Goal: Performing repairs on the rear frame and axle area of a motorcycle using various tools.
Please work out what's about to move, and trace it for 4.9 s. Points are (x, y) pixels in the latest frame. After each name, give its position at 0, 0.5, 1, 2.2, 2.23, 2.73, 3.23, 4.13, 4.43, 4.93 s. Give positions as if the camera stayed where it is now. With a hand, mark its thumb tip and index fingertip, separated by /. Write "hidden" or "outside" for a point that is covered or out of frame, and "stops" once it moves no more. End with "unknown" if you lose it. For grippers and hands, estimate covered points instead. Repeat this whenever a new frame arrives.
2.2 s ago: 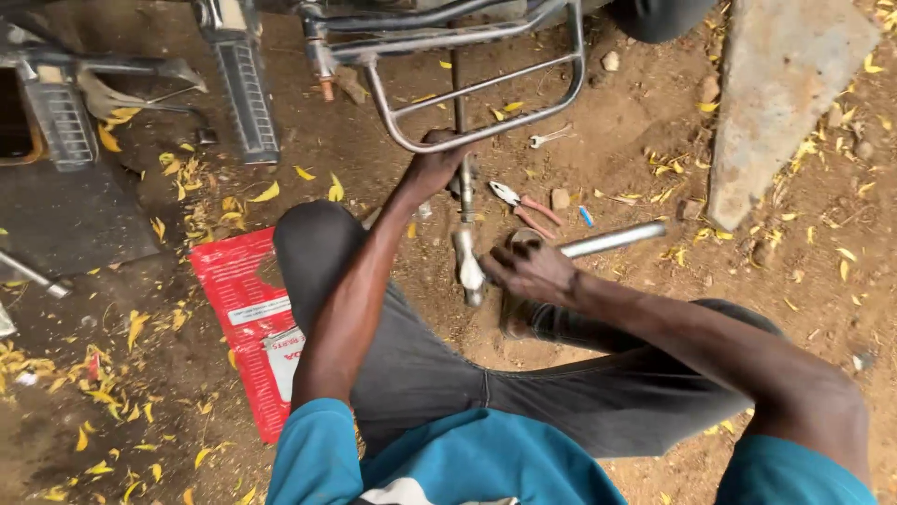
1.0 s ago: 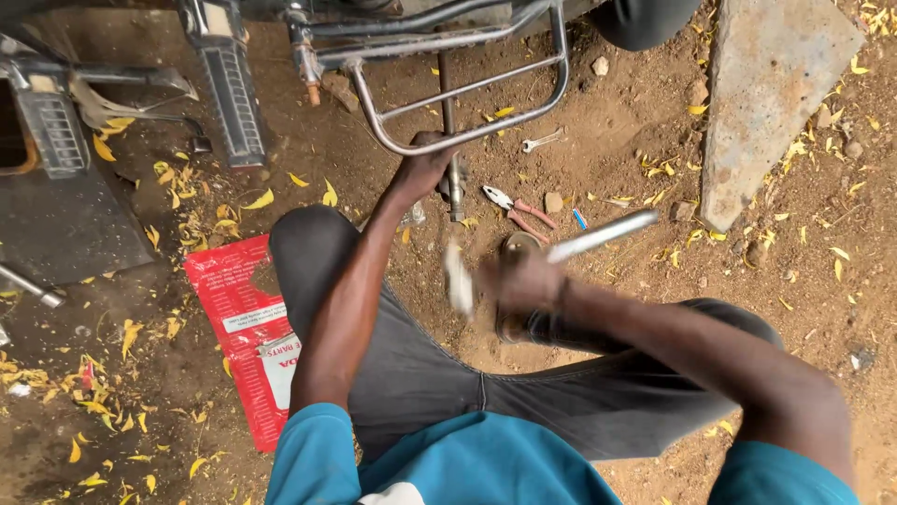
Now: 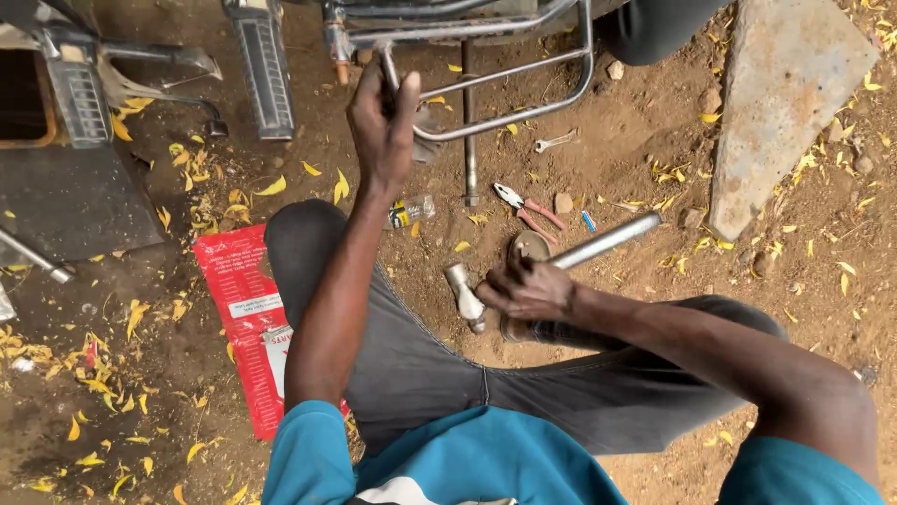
ball-peen hammer with metal handle: (558, 262) (577, 220) (558, 266) (557, 259) (572, 230) (569, 234) (555, 272) (569, 192) (563, 263) (590, 215)
left hand: (412, 80)/(405, 63) (399, 67)/(406, 74) (391, 75)/(398, 81) (395, 85)/(398, 95) (393, 82)/(398, 91) (392, 80)/(396, 93) (386, 83)/(392, 95) (388, 86)/(395, 84) (393, 87)/(397, 97) (397, 86)/(399, 99)
right hand: (493, 277)/(480, 267) (508, 249)/(484, 228) (498, 301)/(480, 277) (504, 241)/(491, 224) (504, 239)/(493, 224) (511, 249)/(488, 231) (524, 240)/(493, 251) (505, 241)/(487, 228) (500, 295)/(501, 279) (522, 245)/(500, 234)

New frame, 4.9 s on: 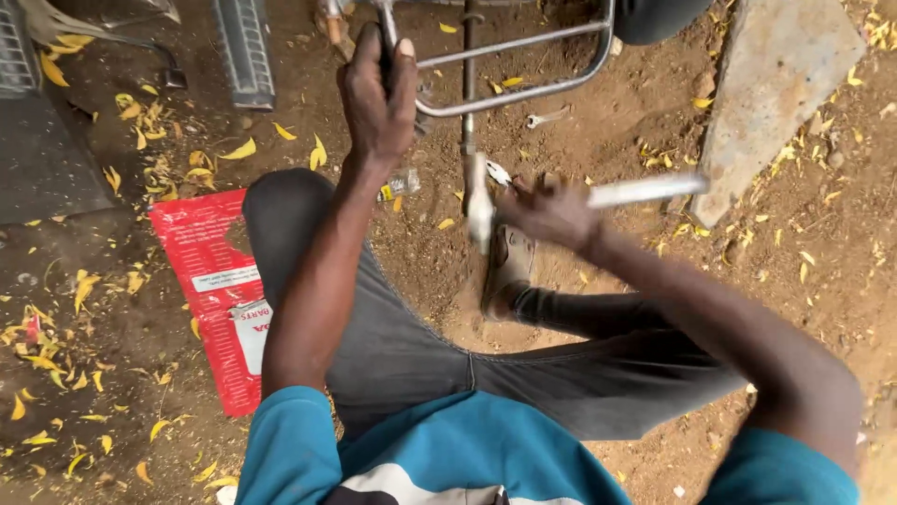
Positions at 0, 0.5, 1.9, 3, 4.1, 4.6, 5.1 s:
ball-peen hammer with metal handle: (590, 196) (590, 248) (580, 217) (573, 249) (588, 222) (578, 226) (585, 172)
right hand: (520, 224)/(497, 212) (521, 261)/(495, 245) (509, 238)/(495, 206) (504, 289)/(512, 265) (521, 270)/(507, 245) (507, 259)/(514, 227) (503, 213)/(507, 181)

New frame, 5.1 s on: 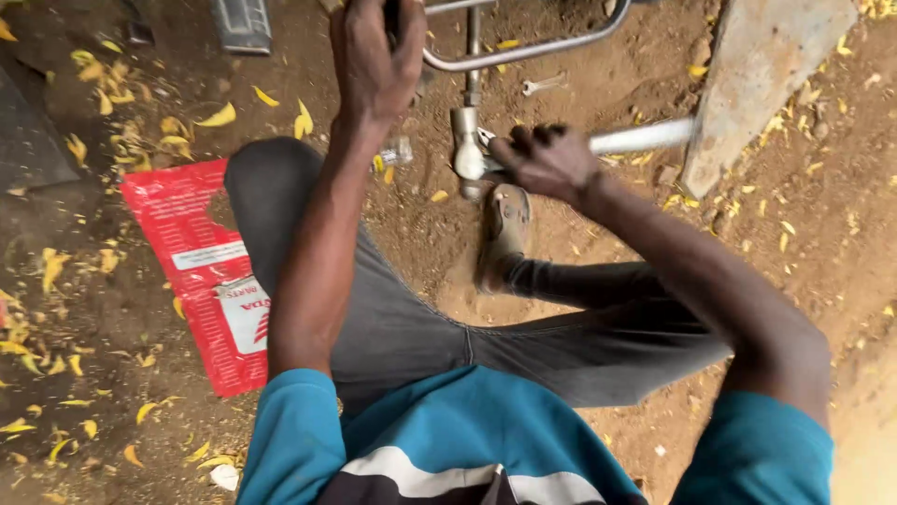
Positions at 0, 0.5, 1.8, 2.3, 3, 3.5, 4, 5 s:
ball-peen hammer with metal handle: (580, 146) (585, 193) (585, 125) (571, 173) (566, 207) (566, 207) (564, 208) (611, 184)
left hand: (409, 4)/(412, 14) outside/(404, 18) (394, 7)/(394, 28) outside/(385, 17) outside/(400, 16) outside/(403, 21) outside/(409, 19) (407, 9)/(413, 12)
right hand: (498, 187)/(501, 155) (517, 178)/(506, 167) (498, 195)/(501, 170) (497, 180)/(494, 141) (486, 244)/(480, 215) (496, 234)/(483, 216) (495, 236)/(484, 219) (531, 191)/(532, 178)

